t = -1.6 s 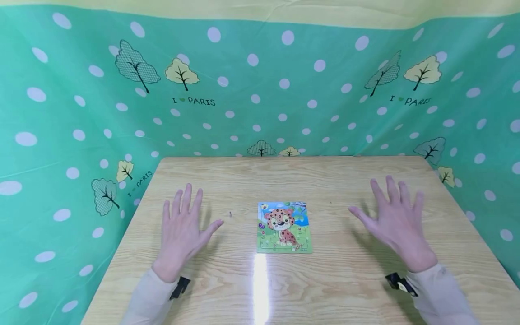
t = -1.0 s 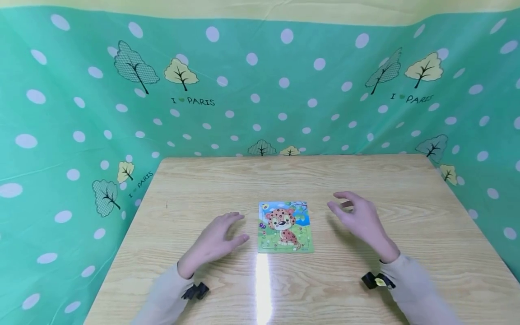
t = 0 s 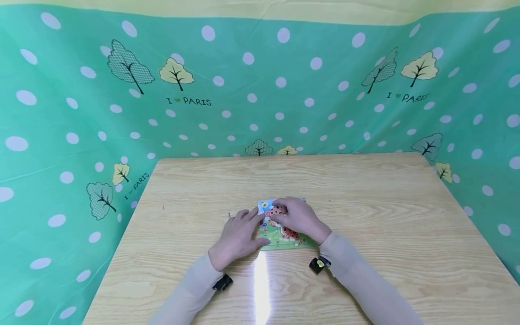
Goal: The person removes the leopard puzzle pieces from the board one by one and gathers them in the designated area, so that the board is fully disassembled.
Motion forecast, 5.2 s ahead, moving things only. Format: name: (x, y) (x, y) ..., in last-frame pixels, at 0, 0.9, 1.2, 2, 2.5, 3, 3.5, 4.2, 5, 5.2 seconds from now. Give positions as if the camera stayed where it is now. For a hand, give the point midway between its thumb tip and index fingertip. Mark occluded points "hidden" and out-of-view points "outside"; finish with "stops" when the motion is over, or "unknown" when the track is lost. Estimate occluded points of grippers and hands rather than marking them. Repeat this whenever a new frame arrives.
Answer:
right hand: (269, 211) (266, 213) (267, 213) (265, 214) (264, 211) (264, 213) (265, 213) (267, 206) (273, 201) (276, 200)

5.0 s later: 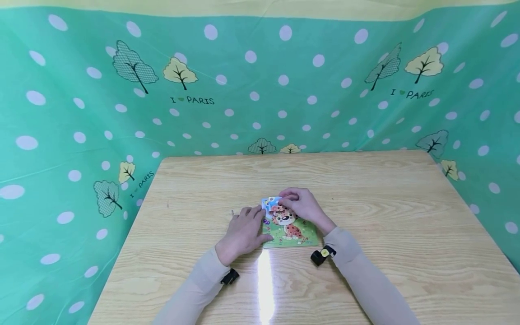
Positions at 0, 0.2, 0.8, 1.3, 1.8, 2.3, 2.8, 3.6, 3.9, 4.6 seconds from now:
puzzle corner piece with sky and leopard ear: (275, 204) (277, 203) (293, 201) (307, 200) (326, 198) (342, 196) (354, 194) stops
right hand: (276, 199) (278, 198) (295, 196) (310, 196) (331, 194) (346, 192) (359, 189) stops

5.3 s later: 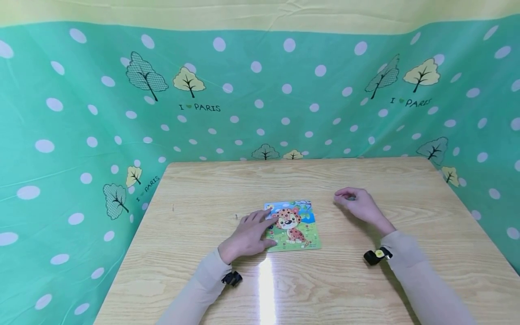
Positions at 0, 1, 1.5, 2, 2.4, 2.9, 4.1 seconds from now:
right hand: (333, 197) (296, 210) (288, 215) (284, 217) (285, 217) (285, 219) (286, 206)

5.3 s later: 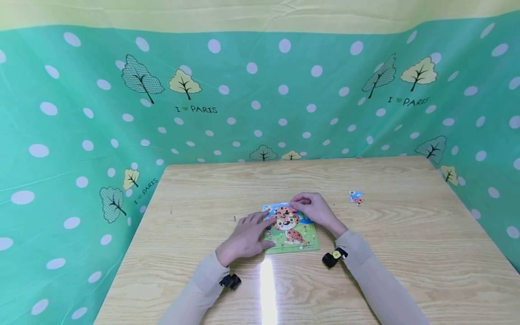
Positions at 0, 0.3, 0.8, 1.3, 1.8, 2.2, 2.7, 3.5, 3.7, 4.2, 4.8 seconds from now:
puzzle piece with spotted leopard forehead: (285, 209) (288, 209) (296, 206) (313, 202) (332, 197) (345, 196) (362, 192) (374, 198) stops
right hand: (288, 205) (290, 203) (299, 200) (317, 196) (337, 192) (350, 190) (369, 186) (383, 190) (383, 190) (381, 190) (371, 188)

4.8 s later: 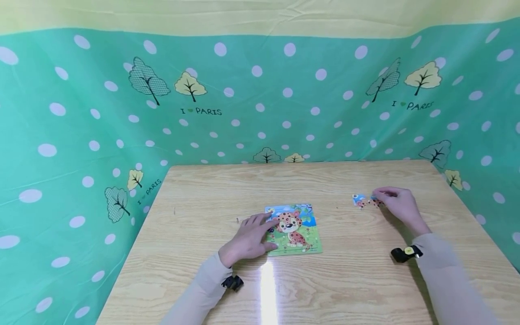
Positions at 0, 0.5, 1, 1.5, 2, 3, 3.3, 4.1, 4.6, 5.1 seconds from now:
right hand: (375, 191) (348, 198) (324, 204) (303, 210) (291, 215) (286, 227) stops

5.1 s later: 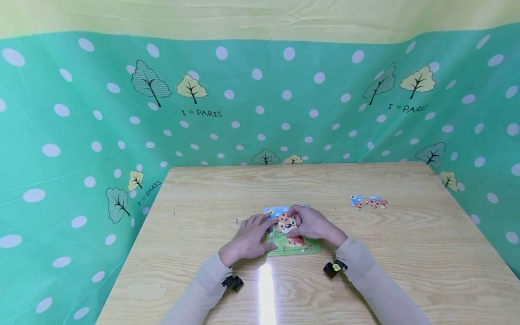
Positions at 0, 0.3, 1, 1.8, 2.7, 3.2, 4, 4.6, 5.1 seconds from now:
blue and green puzzle piece: hidden hidden hidden (304, 215) (310, 211) (315, 211) (326, 210) (337, 206) (354, 200)
right hand: (284, 228) (284, 228) (284, 228) (289, 218) (304, 209) (313, 203) (326, 201) (343, 199) (361, 192)

